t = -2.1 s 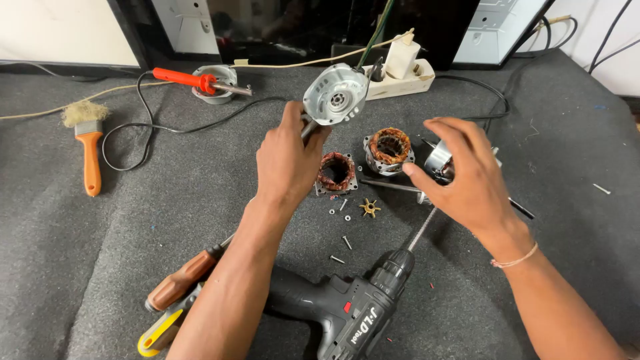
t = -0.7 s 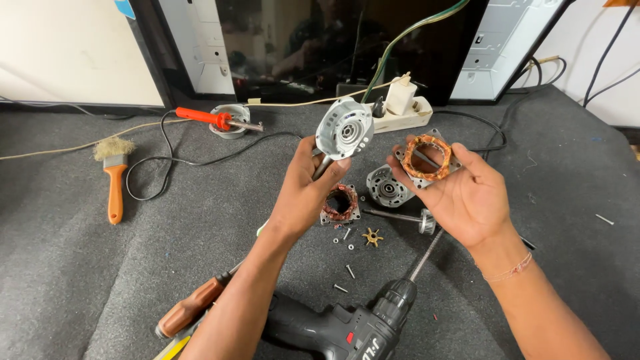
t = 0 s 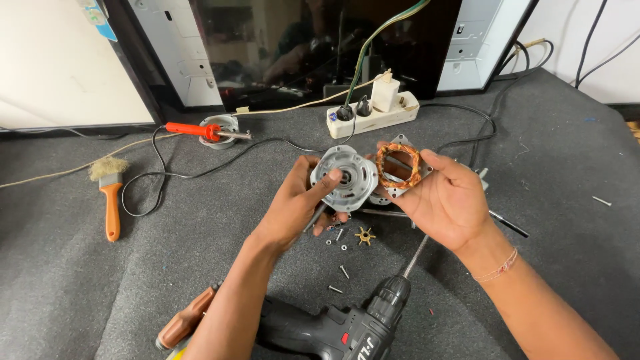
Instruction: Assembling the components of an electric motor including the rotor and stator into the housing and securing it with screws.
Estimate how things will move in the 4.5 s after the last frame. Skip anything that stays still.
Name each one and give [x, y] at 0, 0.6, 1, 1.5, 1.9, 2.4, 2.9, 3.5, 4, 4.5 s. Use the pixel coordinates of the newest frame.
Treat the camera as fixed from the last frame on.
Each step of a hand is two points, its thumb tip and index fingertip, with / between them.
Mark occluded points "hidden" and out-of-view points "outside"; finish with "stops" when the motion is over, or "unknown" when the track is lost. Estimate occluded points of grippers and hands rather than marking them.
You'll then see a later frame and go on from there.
silver motor end cover with side rod: [344, 178] [347, 185] [350, 180] [352, 188] [352, 176] [354, 173] [349, 171] [348, 166] [351, 172] [355, 182]
stator with bright copper windings: [399, 166] [375, 173] [371, 181] [373, 188] [376, 178] [380, 178] [376, 180] [372, 175] [378, 180] [389, 172]
left hand: [335, 169]/[330, 168] [350, 200]/[349, 180] [352, 208]/[354, 179] [350, 215]/[362, 181] [348, 205]/[361, 171] [335, 178]/[356, 173] [340, 184]/[352, 174] [345, 187]/[360, 163] [347, 184]/[365, 169] [339, 172]/[353, 176]
right hand: [428, 153]/[395, 141] [370, 205]/[380, 134] [352, 215]/[373, 153] [358, 222]/[361, 157] [368, 208]/[378, 150] [363, 199]/[391, 152] [359, 206]/[388, 154] [371, 210]/[380, 147] [363, 213]/[379, 153] [387, 184]/[389, 145]

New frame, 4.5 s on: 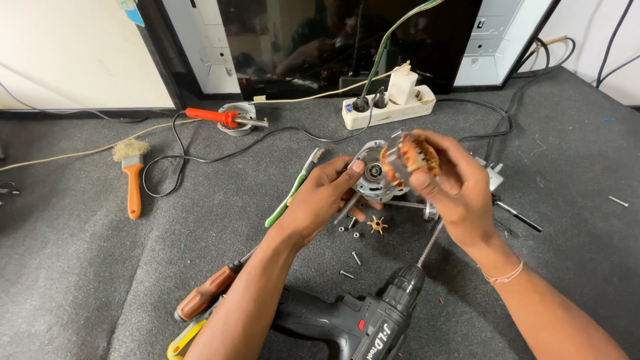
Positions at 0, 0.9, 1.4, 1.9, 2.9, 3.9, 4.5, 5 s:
silver motor end cover with side rod: [374, 171] [347, 182] [339, 182] stops
stator with bright copper windings: [410, 160] [420, 194] [410, 233] [435, 211] [424, 174] [402, 197] [409, 184] [414, 179]
rotor with steel shaft: [429, 210] [429, 210] [429, 210] [409, 202] [371, 187] [401, 189] [411, 179] [413, 183]
left hand: [359, 160]/[371, 166] [342, 175]/[324, 171] [333, 178]/[319, 168] [362, 174]/[358, 155] [358, 158]/[363, 155] [402, 185]/[408, 179] [388, 186]/[403, 177] [390, 191]/[408, 187]
right hand: [408, 172]/[409, 135] [402, 207]/[394, 184] [396, 242]/[411, 227] [415, 214]/[407, 214] [446, 134]/[407, 153] [422, 154]/[386, 168] [431, 149]/[394, 169] [444, 142]/[396, 150]

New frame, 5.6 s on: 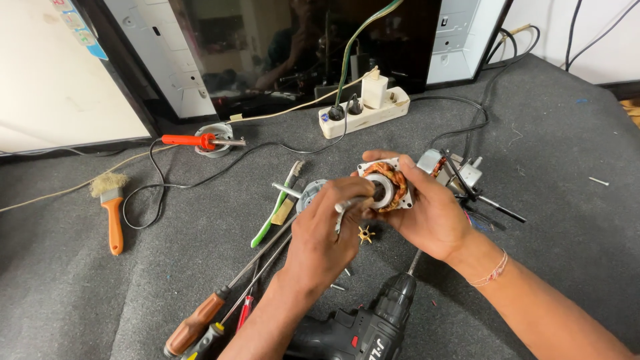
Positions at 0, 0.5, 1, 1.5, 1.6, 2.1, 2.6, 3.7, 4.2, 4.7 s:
stator with bright copper windings: [386, 185] [377, 182] [379, 176] [373, 179] [372, 178] [381, 166] [384, 169] [371, 185] [374, 177] [396, 184]
rotor with steel shaft: [379, 190] [368, 183] [368, 181] [363, 183] [362, 183] [359, 180] [341, 180] [364, 188] [361, 181] [392, 189]
left hand: [361, 199]/[369, 192] [358, 181]/[356, 176] [360, 183]/[351, 183] [358, 181]/[351, 182] [358, 183]/[351, 183] [337, 174]/[337, 175] [321, 172]/[316, 171] [370, 206]/[377, 200] [349, 183]/[349, 181] [368, 210]/[380, 195]
right hand: [406, 156]/[368, 153] [393, 169]/[368, 152] [396, 171]/[374, 162] [391, 172]/[372, 168] [391, 172]/[373, 169] [397, 157]/[383, 152] [371, 190]/[385, 141] [365, 211]/[359, 166] [359, 215]/[378, 143] [423, 148]/[387, 155]

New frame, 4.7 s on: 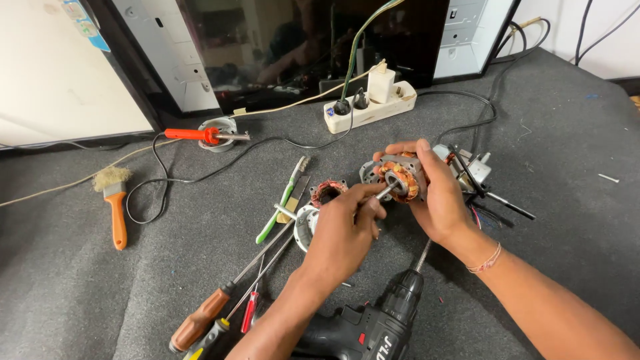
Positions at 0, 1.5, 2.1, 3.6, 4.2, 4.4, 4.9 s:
stator with bright copper windings: [400, 178] [393, 186] [394, 183] [289, 148] [306, 152] [310, 155] [343, 167]
rotor with steel shaft: [396, 183] [403, 184] [400, 182] [293, 138] [313, 141] [316, 146] [351, 161]
silver vented motor end cover: [370, 173] [370, 173] [370, 173] [370, 173] [378, 173] [390, 162] [411, 143]
left hand: [372, 204]/[383, 189] [362, 209]/[384, 201] [359, 214]/[385, 178] [282, 144]/[300, 167] [303, 144]/[311, 173] [308, 147]/[313, 179] [352, 163]/[340, 196]
right hand: [429, 141]/[391, 149] [379, 210]/[389, 150] [376, 210]/[394, 152] [368, 196]/[371, 156] [367, 193]/[375, 139] [373, 183]/[394, 125] [394, 157]/[416, 111]

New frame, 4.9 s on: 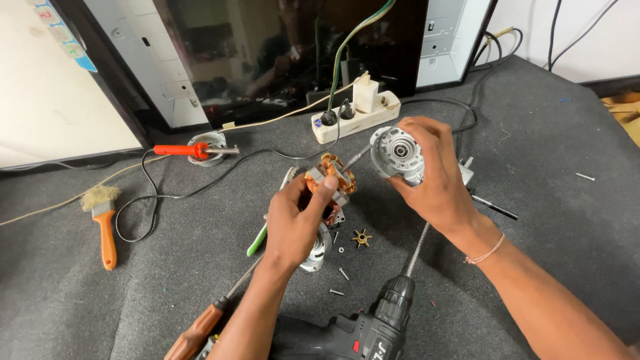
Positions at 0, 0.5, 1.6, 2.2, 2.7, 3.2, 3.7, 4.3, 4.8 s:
stator with bright copper windings: [332, 179] [338, 186] [343, 190] [350, 191] [355, 197] [345, 198] stops
rotor with steel shaft: [340, 173] [346, 182] [347, 187] [355, 189] [359, 192] [351, 193] stops
silver vented motor end cover: [398, 153] [378, 162] [366, 174] [374, 180] [373, 187] [361, 183] [357, 190] [356, 188] [361, 192]
left hand: [341, 175]/[330, 208] [349, 187]/[324, 217] [351, 185]/[331, 216] [366, 201]/[334, 216] [367, 200]/[336, 216] [334, 183]/[336, 209] [329, 178]/[333, 208] [327, 178]/[332, 211] [334, 179]/[336, 212]
right hand: [383, 166]/[401, 121] [380, 181]/[376, 133] [379, 188]/[367, 140] [379, 178]/[375, 155] [377, 174]/[358, 163] [372, 211]/[357, 159] [367, 223]/[352, 157] [361, 207]/[353, 167] [361, 192]/[356, 180]

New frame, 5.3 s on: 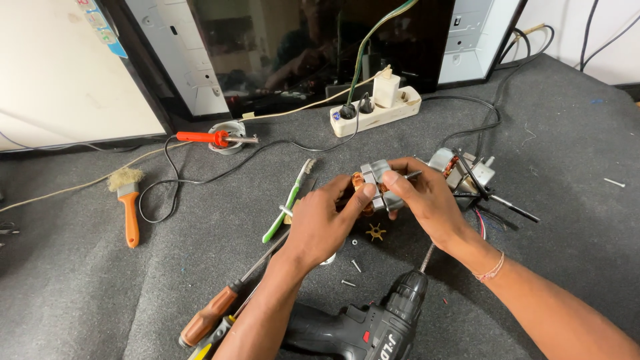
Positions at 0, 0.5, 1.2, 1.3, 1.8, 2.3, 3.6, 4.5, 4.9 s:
silver motor end cover with side rod: [328, 258] [328, 258] [328, 258] [328, 258] [328, 258] [328, 258] [328, 258] [328, 258] [322, 217]
stator with bright copper windings: [368, 189] [370, 186] [373, 185] [373, 186] [368, 185] [360, 183] [375, 187] [396, 176] [390, 187]
rotor with steel shaft: [374, 187] [376, 185] [376, 187] [376, 187] [372, 187] [366, 184] [378, 187] [397, 174] [391, 186]
silver vented motor end cover: [385, 184] [386, 182] [389, 182] [386, 179] [381, 179] [374, 176] [367, 183] [389, 185] [384, 195]
left hand: [373, 187]/[356, 207] [371, 188]/[359, 204] [384, 197]/[353, 194] [385, 198]/[353, 193] [379, 194]/[349, 196] [365, 196]/[347, 213] [365, 185]/[362, 185] [321, 238]/[328, 210] [297, 203]/[311, 179]
right hand: [387, 176]/[379, 175] [390, 171]/[380, 174] [393, 166]/[386, 181] [389, 167]/[382, 180] [380, 171]/[373, 174] [377, 185]/[357, 191] [401, 164]/[363, 189] [403, 149]/[390, 175] [397, 163]/[393, 182]

